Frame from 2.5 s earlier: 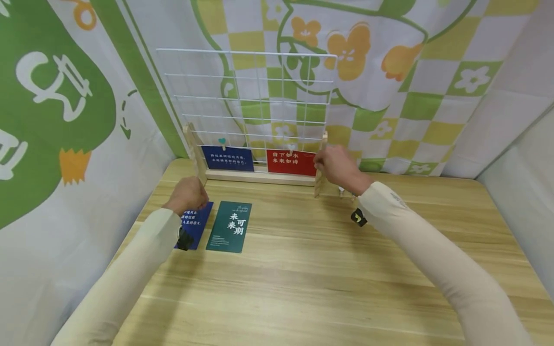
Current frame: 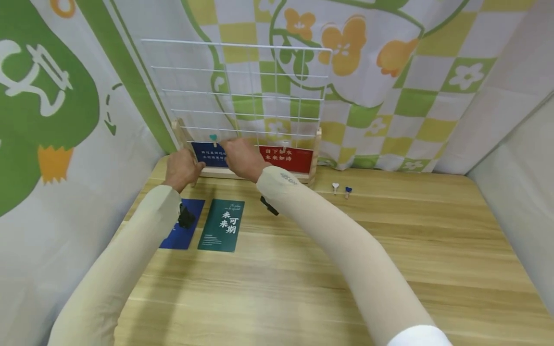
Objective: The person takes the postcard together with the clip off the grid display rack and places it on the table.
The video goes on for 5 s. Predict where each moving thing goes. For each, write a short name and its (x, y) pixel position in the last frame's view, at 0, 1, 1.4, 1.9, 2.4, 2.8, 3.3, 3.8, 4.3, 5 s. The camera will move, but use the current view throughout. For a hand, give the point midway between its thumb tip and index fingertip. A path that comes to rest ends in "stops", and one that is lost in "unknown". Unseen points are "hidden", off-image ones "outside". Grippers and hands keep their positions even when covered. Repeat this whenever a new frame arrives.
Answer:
blue postcard with two lines of text: (213, 155) (213, 155) (213, 155) (213, 155) (213, 155) (236, 153) stops
left hand: (194, 167) (194, 160) (194, 158) (190, 155) (187, 152) stops
right hand: (219, 151) (201, 152) (203, 147) (201, 144) (202, 140) (203, 143) (199, 143) stops

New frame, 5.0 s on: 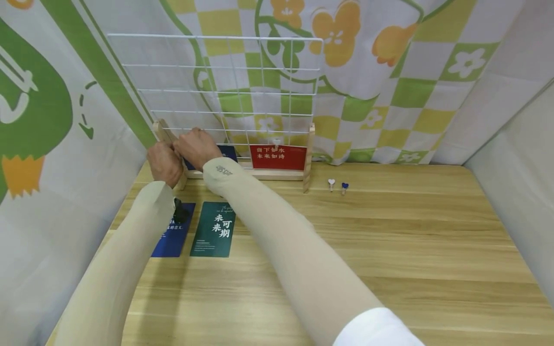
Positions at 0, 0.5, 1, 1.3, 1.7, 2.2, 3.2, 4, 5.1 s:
blue postcard with two lines of text: (224, 154) (209, 158) (201, 162) (203, 161) (203, 161) (203, 164) (205, 167) (220, 179) (247, 194)
teal heart clip: hidden hidden hidden hidden hidden hidden (290, 148) (330, 161) (365, 182)
left hand: (170, 154) (174, 148) (173, 148) (174, 149) (173, 152) (170, 154) (171, 159) (185, 168) (215, 180)
right hand: (183, 147) (183, 145) (185, 142) (192, 142) (205, 137) (223, 136) (284, 146) (324, 155) (357, 176)

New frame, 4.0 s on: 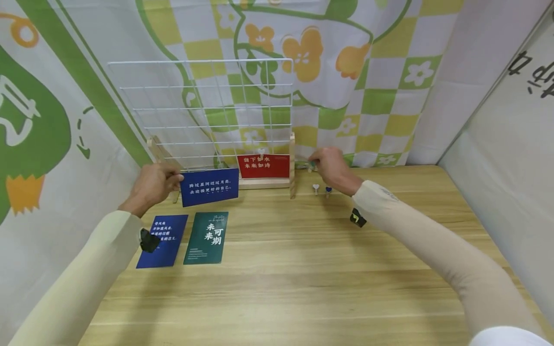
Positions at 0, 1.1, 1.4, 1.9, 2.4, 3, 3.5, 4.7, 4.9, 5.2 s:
blue postcard with two lines of text: (209, 186) (236, 200) (242, 204) (250, 210) (254, 213) (258, 216) stops
teal heart clip: (310, 165) (345, 184) (346, 187) (348, 189) (344, 191) stops
left hand: (177, 179) (205, 189) (211, 192) (220, 197) (226, 200) (229, 205) stops
right hand: (304, 160) (337, 178) (338, 182) (341, 183) (335, 185) stops

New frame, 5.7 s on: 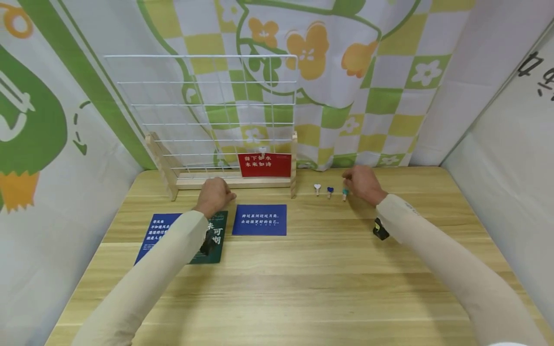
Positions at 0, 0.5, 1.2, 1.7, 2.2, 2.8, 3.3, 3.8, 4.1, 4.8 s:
left hand: (227, 198) (229, 186) (234, 169) (233, 165) (235, 164) (236, 163) (237, 164) (235, 165) stops
right hand: (335, 178) (317, 174) (271, 165) (256, 155) (254, 153) (254, 155) (256, 154) (255, 151) stops

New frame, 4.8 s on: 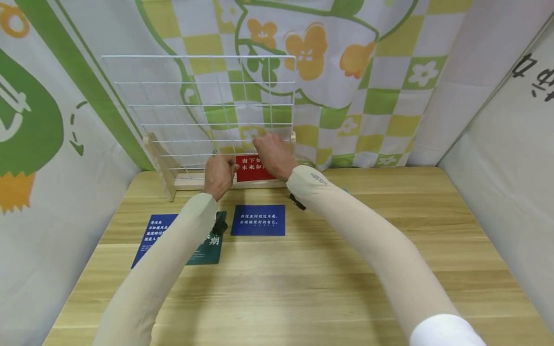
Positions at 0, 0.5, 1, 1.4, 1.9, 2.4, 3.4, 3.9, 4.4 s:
red postcard: (257, 168) (258, 170) (257, 175) (255, 178) (251, 182) (251, 191) (255, 210) (259, 230) (260, 246)
white heart clip: hidden (261, 153) (271, 154) (281, 156) (303, 164) (324, 167) (355, 182) (359, 189) (359, 195)
left hand: (232, 168) (229, 170) (226, 176) (224, 177) (220, 179) (219, 188) (219, 207) (223, 225) (225, 238)
right hand: (252, 147) (256, 146) (266, 147) (275, 151) (296, 158) (317, 162) (346, 177) (352, 185) (352, 190)

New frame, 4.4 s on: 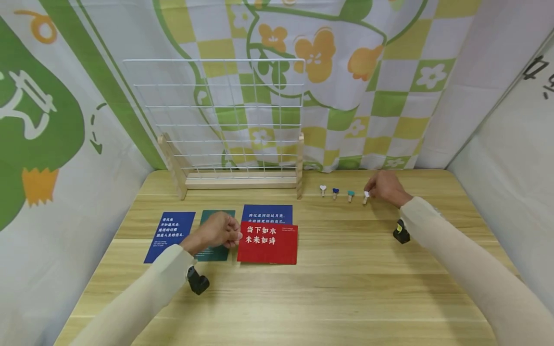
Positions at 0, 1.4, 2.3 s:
red postcard: (267, 243) (265, 258) (264, 258)
left hand: (234, 235) (232, 252) (230, 252)

